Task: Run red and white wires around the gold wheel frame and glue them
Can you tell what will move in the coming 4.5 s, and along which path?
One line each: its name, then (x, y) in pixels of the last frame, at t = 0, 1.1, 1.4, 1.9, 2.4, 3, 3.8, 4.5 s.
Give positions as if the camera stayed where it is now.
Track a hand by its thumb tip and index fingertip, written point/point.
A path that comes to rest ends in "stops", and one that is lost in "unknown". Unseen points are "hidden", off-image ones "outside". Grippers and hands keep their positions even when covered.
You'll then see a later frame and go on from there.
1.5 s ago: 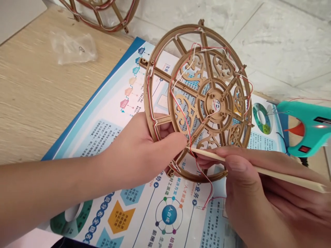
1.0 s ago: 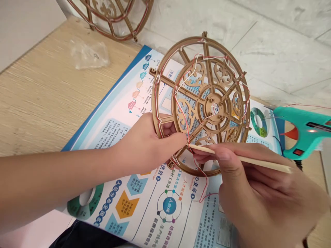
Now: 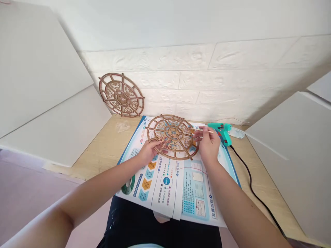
gold wheel frame: (173, 136) (155, 132) (132, 127) (123, 122) (123, 118) (115, 125) (133, 148) (137, 147)
wooden stick: (203, 131) (200, 131) (190, 141) hidden hidden hidden hidden (185, 145)
red and white wires: (162, 142) (139, 148) (123, 156) (128, 147) (141, 150) (145, 143) (154, 150) (149, 153)
left hand: (162, 136)/(166, 137) (139, 142)/(145, 132) (120, 154)/(119, 136) (125, 141)/(126, 129) (130, 136)/(132, 125) (129, 150)/(123, 133) (150, 163)/(146, 149) (148, 158)/(147, 151)
right hand: (204, 124)/(199, 128) (196, 128)/(197, 129) (186, 140)/(187, 136) (174, 137)/(172, 138) (142, 161)/(142, 162) (152, 143)/(153, 148) (156, 149)/(155, 149) (153, 154)/(152, 156)

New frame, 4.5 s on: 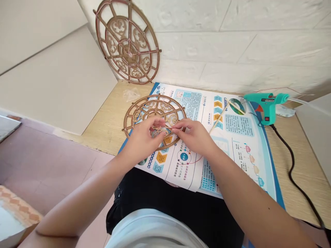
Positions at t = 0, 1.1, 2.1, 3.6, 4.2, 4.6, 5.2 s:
left hand: (167, 133)/(166, 124) (169, 131)/(169, 121) (169, 131)/(167, 122) (168, 143)/(169, 141) (170, 147)/(161, 143) (170, 149)/(167, 146) (162, 154)/(158, 142)

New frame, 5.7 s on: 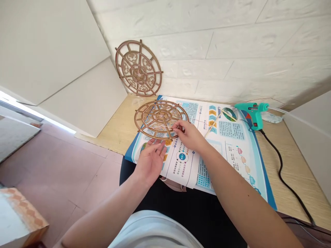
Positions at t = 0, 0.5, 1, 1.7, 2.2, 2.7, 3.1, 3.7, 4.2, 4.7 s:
gold wheel frame: (161, 118) (158, 120) (177, 89) (174, 95) (174, 96) stops
red and white wires: (171, 128) (170, 132) (190, 114) (184, 116) stops
left hand: (160, 144)/(156, 138) (167, 137)/(167, 128) (186, 118)/(191, 112) (186, 116)/(186, 111) (186, 118)/(185, 113) stops
right hand: (174, 129)/(173, 131) (173, 130)/(172, 132) (195, 111)/(195, 114) (189, 119)/(187, 118) (189, 119)/(187, 119) (190, 120)/(188, 119) (190, 118)/(188, 119) (190, 119)/(188, 120) stops

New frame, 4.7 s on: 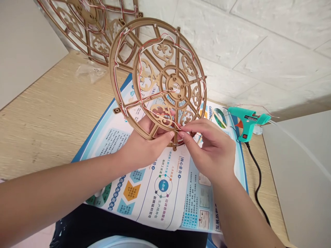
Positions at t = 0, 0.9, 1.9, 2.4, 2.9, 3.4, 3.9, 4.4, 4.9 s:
gold wheel frame: (161, 83) (160, 84) (171, 89) (185, 86) (188, 81) (184, 100) (183, 97) (179, 91) (175, 93)
teal hot glue gun: (248, 121) (248, 121) (248, 121) (248, 121) (260, 117) (276, 157) (248, 161) (246, 166) (239, 164)
red and white wires: (175, 125) (175, 128) (170, 128) (170, 133) (167, 126) (175, 137) (175, 143) (175, 147) (174, 147)
left hand: (176, 132)/(178, 117) (181, 134)/(177, 118) (179, 130)/(168, 117) (184, 137)/(173, 124) (182, 130)/(173, 118) (183, 133)/(173, 120) (187, 144)/(180, 127) (183, 154)/(179, 129) (184, 156)/(186, 135)
right hand: (181, 133)/(179, 132) (183, 131)/(178, 133) outside/(301, 111) (281, 148)/(276, 151) (251, 118)/(248, 118) (243, 154)/(250, 162) (220, 154)/(222, 157) (216, 158)/(217, 157) (217, 158)/(223, 161)

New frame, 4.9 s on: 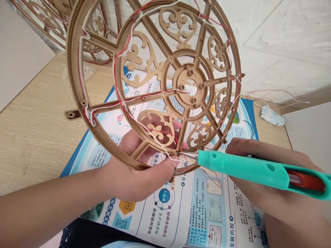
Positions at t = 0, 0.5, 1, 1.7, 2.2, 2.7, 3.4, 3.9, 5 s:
gold wheel frame: (163, 83) (159, 86) stops
teal hot glue gun: (259, 172) (255, 170) (255, 171) (256, 170) (255, 173) (255, 172) (254, 171) (254, 169) (263, 165)
red and white wires: (168, 154) (167, 153) (167, 154) (166, 152) (166, 150) (165, 149) (165, 150) (166, 152) (171, 145)
left hand: (182, 165)/(183, 137) (186, 162)/(193, 132) (179, 159)/(176, 126) (178, 157)/(175, 128) (179, 154)/(181, 126) (178, 155)/(181, 120) (178, 151)/(172, 120) (178, 153)/(176, 123) (184, 149)/(175, 130)
right hand: (227, 162)/(235, 168) (226, 160)/(231, 166) (226, 161)/(235, 170) (229, 160)/(236, 168) (230, 166)/(232, 167) (229, 164)/(234, 167) (229, 165)/(233, 167) (227, 159)/(236, 169) (250, 156)/(254, 154)

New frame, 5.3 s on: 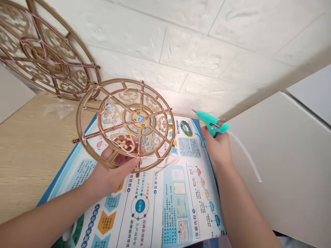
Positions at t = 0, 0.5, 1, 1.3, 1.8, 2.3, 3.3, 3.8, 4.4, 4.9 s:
gold wheel frame: (128, 124) (126, 128) (119, 127) (122, 127) (124, 125) (124, 125) (128, 120) (134, 119) (142, 124) (140, 126)
wooden stick: (169, 155) hidden hidden hidden hidden hidden hidden (170, 145) (147, 156) (151, 159)
teal hot glue gun: (212, 123) (194, 126) (188, 131) stops
red and white wires: (134, 156) (127, 157) (132, 156) (134, 155) (135, 157) (133, 154) (132, 155) (133, 156) (140, 158) (138, 159)
left hand: (142, 158)/(138, 150) (136, 157)/(132, 146) (132, 157)/(132, 145) (134, 157)/(133, 144) (137, 163)/(133, 145) (132, 152)/(133, 143) (130, 153)/(128, 142) (134, 157)/(131, 145) (141, 160)/(140, 147) (140, 159)/(139, 149)
right hand: (202, 128)/(200, 131) (188, 131)/(196, 132) (146, 168)/(145, 162) (139, 160)/(133, 156) (141, 159)/(134, 157) (143, 160)/(134, 149) (173, 166)/(170, 170) (191, 147)/(189, 145) (163, 154)/(158, 155) (152, 153)/(148, 152)

